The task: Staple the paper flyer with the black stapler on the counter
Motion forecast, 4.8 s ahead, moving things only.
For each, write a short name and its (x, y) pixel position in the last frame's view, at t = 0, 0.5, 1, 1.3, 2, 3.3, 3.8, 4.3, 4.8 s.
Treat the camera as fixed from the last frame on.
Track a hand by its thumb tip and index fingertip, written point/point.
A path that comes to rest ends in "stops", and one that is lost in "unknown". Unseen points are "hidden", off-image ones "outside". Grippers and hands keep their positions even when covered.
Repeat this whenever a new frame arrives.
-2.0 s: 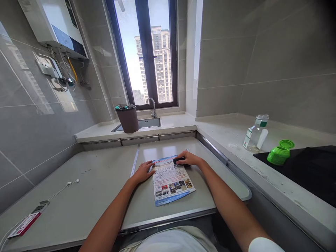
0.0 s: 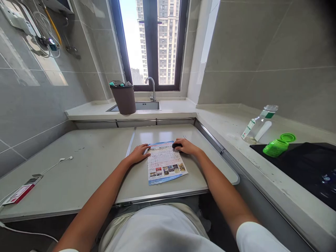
printed paper flyer: (165, 162) (165, 162) (165, 163) (171, 165) (188, 156) (186, 156) (185, 158) (180, 160) (151, 165)
black stapler: (178, 146) (181, 142) (164, 149) (170, 151) (188, 146) (188, 146) (187, 146) (179, 148) (152, 152)
left hand: (150, 153)/(150, 147) (150, 153)/(150, 147) (151, 154)/(151, 147) (150, 153)/(151, 147) (150, 153)/(151, 148) (150, 153)/(151, 148) (150, 153)/(151, 148) (149, 154)/(151, 148) (132, 139)/(135, 140)
right hand: (175, 148)/(172, 146) (183, 144)/(182, 141) (164, 152)/(164, 149) (170, 155)/(167, 151) (187, 142)/(188, 142) (191, 139)/(189, 138) (187, 142)/(183, 138) (182, 143)/(177, 139) (157, 146)/(152, 142)

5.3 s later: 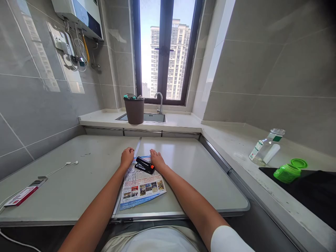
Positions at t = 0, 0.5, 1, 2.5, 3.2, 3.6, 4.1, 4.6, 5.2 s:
printed paper flyer: (141, 182) (157, 182) (174, 180) stops
black stapler: (145, 166) (158, 166) (174, 166) (168, 165) (168, 164) (168, 165) (167, 162) (164, 163) (168, 159)
left hand: (132, 151)/(134, 151) (145, 156)/(147, 157) (149, 160)/(151, 159) (158, 169)/(160, 168) (158, 169)/(159, 167) (158, 166)/(160, 166) (158, 161)/(158, 161) (155, 159)/(156, 161) (154, 157)/(156, 157)
right hand: (153, 160)/(149, 151) (167, 162)/(163, 153) (182, 161)/(177, 154) (172, 165)/(169, 161) (177, 166)/(174, 163) (174, 163)/(171, 162) (169, 166)/(167, 162) (169, 165)/(164, 165) (174, 161)/(171, 158)

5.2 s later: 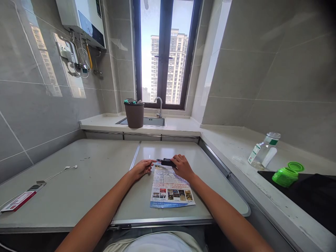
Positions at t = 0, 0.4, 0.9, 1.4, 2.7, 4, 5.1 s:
left hand: (154, 161)/(156, 161) (154, 160)/(155, 164) (159, 167)/(159, 170) (160, 172)/(157, 171) (149, 164)/(152, 157) (149, 161)/(151, 162) (158, 170)/(160, 169)
right hand: (173, 165)/(170, 162) (171, 166)/(173, 164) (169, 170)/(169, 165) (162, 175)/(160, 174) (191, 160)/(188, 159) (181, 156)/(180, 156) (167, 172)/(162, 163)

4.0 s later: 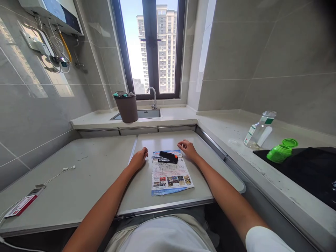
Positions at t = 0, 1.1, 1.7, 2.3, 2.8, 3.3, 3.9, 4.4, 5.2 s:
printed paper flyer: (171, 174) (171, 174) (171, 174) (171, 174) (171, 174) (169, 172) (163, 170) (161, 174) (162, 173)
black stapler: (168, 157) (165, 159) (169, 156) (167, 161) (164, 159) (178, 148) (181, 152) (173, 158) (170, 160)
left hand: (146, 154)/(148, 154) (156, 162)/(158, 160) (157, 160)/(159, 159) (158, 165)/(157, 163) (157, 161)/(156, 161) (157, 165)/(159, 158) (153, 164)/(154, 157) stops
right hand: (178, 145)/(177, 146) (165, 162)/(159, 154) (168, 158)/(166, 150) (167, 163)/(163, 155) (162, 162)/(160, 154) (178, 150)/(175, 143) (180, 155)/(175, 148) (172, 163)/(168, 158) (166, 163)/(168, 160)

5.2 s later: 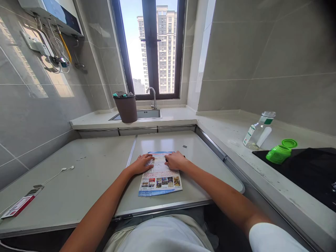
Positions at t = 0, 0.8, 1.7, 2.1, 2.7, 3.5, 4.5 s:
printed paper flyer: (161, 174) (160, 173) (159, 174) (162, 174) (166, 177) (188, 172) (187, 172)
black stapler: (170, 161) (175, 159) (181, 155) (181, 145) (165, 161) (189, 159) (188, 159)
right hand: (166, 164)/(167, 161) (170, 162)/(171, 159) (184, 160)/(181, 155) (182, 148)/(182, 145) (165, 164)/(164, 161) (182, 161)/(184, 159) (182, 149)/(177, 148)

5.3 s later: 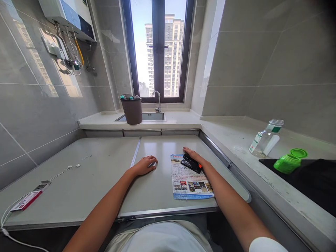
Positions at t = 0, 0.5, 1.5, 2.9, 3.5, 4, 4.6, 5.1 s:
printed paper flyer: (190, 176) (176, 178) (146, 180) (148, 178) stops
black stapler: (191, 164) (178, 164) (151, 165) stops
left hand: (156, 166)/(158, 164) (155, 164)/(157, 163) (144, 159)/(148, 155) stops

